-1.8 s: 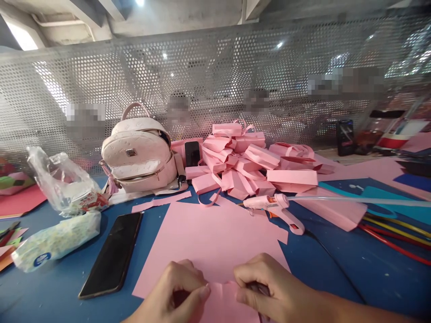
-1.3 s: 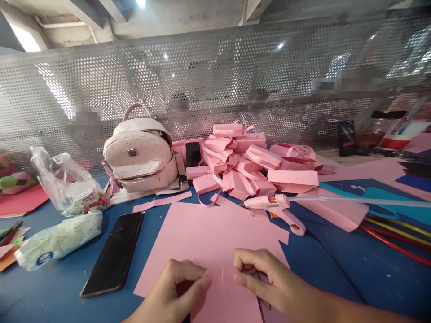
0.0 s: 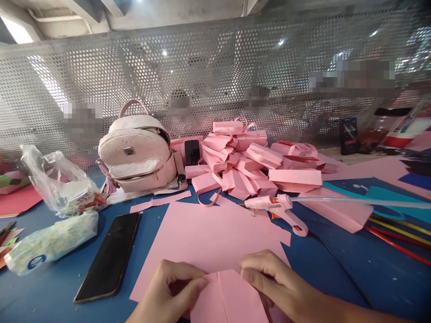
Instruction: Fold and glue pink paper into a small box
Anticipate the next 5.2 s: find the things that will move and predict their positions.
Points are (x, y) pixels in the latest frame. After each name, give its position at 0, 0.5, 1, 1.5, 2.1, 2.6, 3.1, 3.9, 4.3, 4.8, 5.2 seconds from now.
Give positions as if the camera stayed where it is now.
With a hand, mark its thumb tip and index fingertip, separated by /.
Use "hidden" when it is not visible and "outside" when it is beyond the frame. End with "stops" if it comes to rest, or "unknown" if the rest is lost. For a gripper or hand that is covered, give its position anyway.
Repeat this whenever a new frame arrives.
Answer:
folded pink paper box: (226, 299) (222, 293) (224, 287) (225, 294) (224, 296) (224, 297) (226, 303) (226, 299) stops
left hand: (210, 272)/(209, 306) (205, 269)/(212, 264) (200, 266)/(205, 258) (206, 276)/(204, 280) (207, 271)/(199, 277) (209, 275)/(199, 279) (212, 301)/(197, 296) (203, 280)/(195, 278) (204, 278)/(195, 275) (212, 293)/(213, 282) (216, 317)/(219, 274)
right hand: (235, 267)/(267, 289) (231, 276)/(257, 293) (232, 266)/(259, 277) (231, 275)/(258, 287) (231, 274)/(257, 286) (231, 276)/(257, 288) (233, 282)/(258, 296) (230, 275)/(257, 289) (231, 278)/(258, 293) (230, 279)/(259, 291) (228, 274)/(254, 292)

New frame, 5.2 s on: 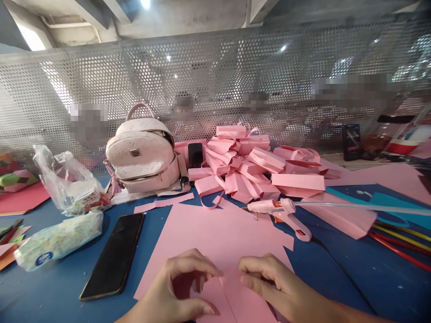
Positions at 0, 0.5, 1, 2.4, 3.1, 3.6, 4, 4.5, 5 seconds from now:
folded pink paper box: (230, 300) (230, 300) (235, 301) (237, 303) (230, 303) (225, 305) (225, 309) (225, 309) (224, 303)
left hand: (220, 318)/(223, 276) (219, 310)/(216, 281) (225, 315)/(225, 304) outside/(235, 322) (223, 315)/(213, 294) (217, 280)/(222, 280) (219, 294)/(221, 295) (216, 284)/(220, 291) (213, 276)/(218, 280)
right hand: (231, 276)/(258, 295) (232, 275)/(259, 292) (233, 280)/(259, 294) (231, 282)/(254, 298) (232, 283)/(260, 299) (240, 306)/outside (239, 304)/(277, 319) (242, 300)/(277, 316) (232, 287)/(257, 294)

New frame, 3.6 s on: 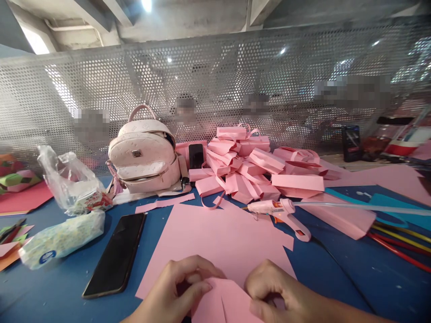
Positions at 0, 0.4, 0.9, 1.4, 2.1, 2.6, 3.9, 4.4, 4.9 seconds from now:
folded pink paper box: (225, 302) (225, 307) (225, 306) (224, 300) (241, 303) (226, 298) (216, 278) (215, 270) (216, 256)
left hand: (217, 278)/(223, 279) (219, 292)/(221, 294) (216, 282)/(220, 290) (214, 274)/(219, 279) (228, 304)/(227, 312) (213, 300)/(207, 285) (203, 293)/(193, 234) (204, 303)/(196, 222) (219, 291)/(192, 219)
right hand: (240, 303)/(280, 322) (239, 302)/(277, 317) (242, 297)/(276, 313) (232, 285)/(257, 292) (233, 271)/(259, 290) (235, 280)/(249, 285) (237, 281)/(222, 247) (238, 270)/(223, 241) (236, 291)/(229, 228)

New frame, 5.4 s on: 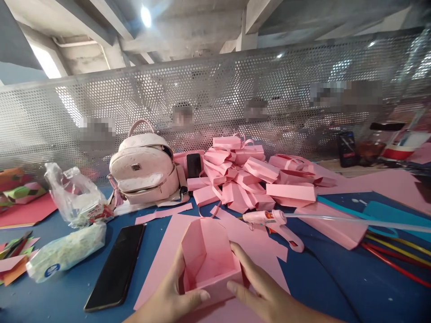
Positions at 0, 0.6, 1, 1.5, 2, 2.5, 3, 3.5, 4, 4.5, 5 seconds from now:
folded pink paper box: (210, 266) (212, 268) (209, 276) (208, 292) (203, 288) (207, 295) (215, 312) outside outside outside (225, 281)
left hand: (209, 291)/(201, 231) outside/(217, 242) outside/(217, 253) outside/(214, 249) (195, 310)/(203, 244) (184, 294)/(200, 263) outside/(212, 267) outside/(232, 303) outside outside/(232, 300) (220, 294)/(234, 258)
right hand: (228, 279)/(225, 240) (232, 262)/(225, 231) (235, 257)/(225, 232) (231, 277)/(218, 242) (227, 304)/(212, 256) (228, 314)/(212, 261) (232, 314)/(209, 283) (226, 302)/(229, 298) outside/(220, 298) outside (236, 291)/(220, 280)

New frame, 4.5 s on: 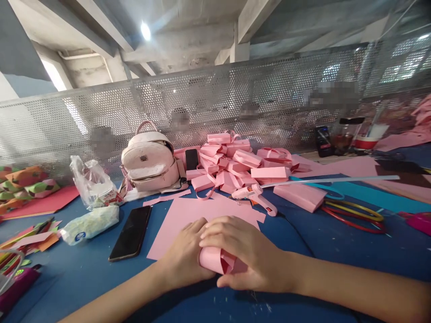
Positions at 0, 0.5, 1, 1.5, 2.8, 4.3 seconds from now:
folded pink paper box: (217, 259) (215, 227) (213, 223) (214, 223) (214, 221) (213, 219)
left hand: (222, 270)/(221, 241) (212, 239)/(222, 215) (209, 230)/(214, 224) (208, 229)/(215, 225) (206, 227)/(210, 230) (203, 226)/(205, 234)
right hand: (217, 285)/(202, 248) (222, 229)/(211, 225) (223, 225)/(217, 221) (223, 224)/(219, 225) (225, 224)/(226, 229) (224, 222)/(231, 228)

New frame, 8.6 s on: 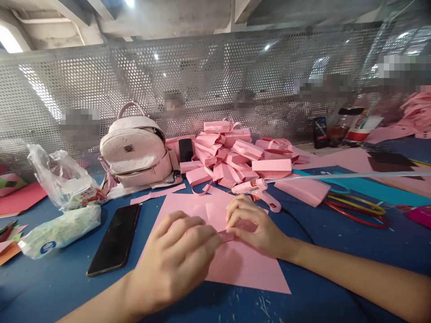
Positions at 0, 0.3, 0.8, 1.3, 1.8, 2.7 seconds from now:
folded pink paper box: (219, 224) (214, 228) (214, 227) (213, 224) (211, 223) (208, 222)
left hand: (209, 251)/(219, 241) (217, 241)/(216, 245) (203, 234)/(204, 244) (198, 233)/(201, 243) (193, 232)/(195, 244) (193, 228)/(195, 239)
right hand: (227, 229)/(233, 233) (221, 239)/(224, 242) (228, 229)/(232, 236) (231, 226)/(236, 231) (231, 220)/(234, 226) (226, 217)/(230, 221)

